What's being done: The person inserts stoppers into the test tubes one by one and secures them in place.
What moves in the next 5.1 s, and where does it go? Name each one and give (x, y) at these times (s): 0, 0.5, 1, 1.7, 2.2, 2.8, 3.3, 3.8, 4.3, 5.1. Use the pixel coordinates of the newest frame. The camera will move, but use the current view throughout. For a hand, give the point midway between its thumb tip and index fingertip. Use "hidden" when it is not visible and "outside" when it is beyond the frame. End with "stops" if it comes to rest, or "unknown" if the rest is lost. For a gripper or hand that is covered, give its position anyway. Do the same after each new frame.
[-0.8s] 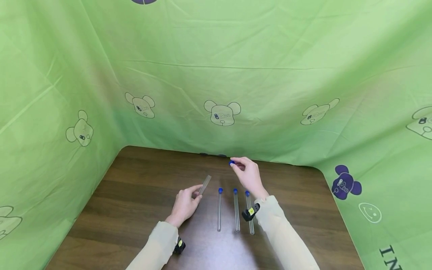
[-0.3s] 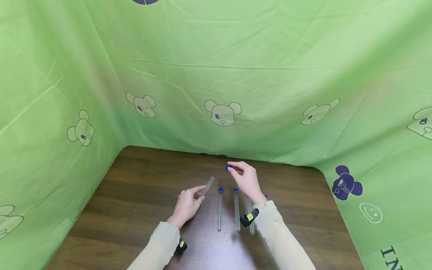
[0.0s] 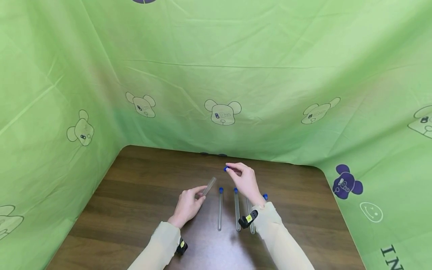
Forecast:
clear test tube: (206, 191) (208, 192) (209, 192) (210, 191) (210, 192) (211, 192) (213, 193) stops
blue stopper: (225, 169) (224, 173) (221, 176) (221, 179) (220, 179) (222, 179) stops
left hand: (218, 191) (219, 192) (220, 193) (221, 193) (221, 194) (221, 194) (223, 194) stops
right hand: (238, 167) (237, 170) (234, 172) (233, 175) (232, 177) stops

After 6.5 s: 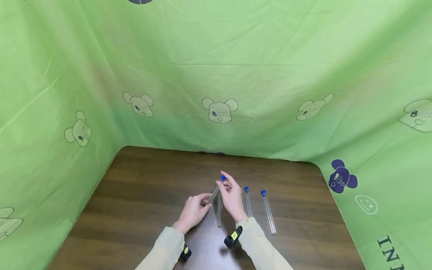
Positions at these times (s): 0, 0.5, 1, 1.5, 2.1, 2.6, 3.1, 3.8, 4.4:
clear test tube: (215, 192) (216, 193) (216, 192) (217, 191) (218, 191) (218, 191) (217, 191) (209, 193) (205, 200)
blue stopper: (223, 178) (224, 179) (223, 177) (223, 176) (225, 176) (225, 176) (223, 176) (214, 174) (208, 183)

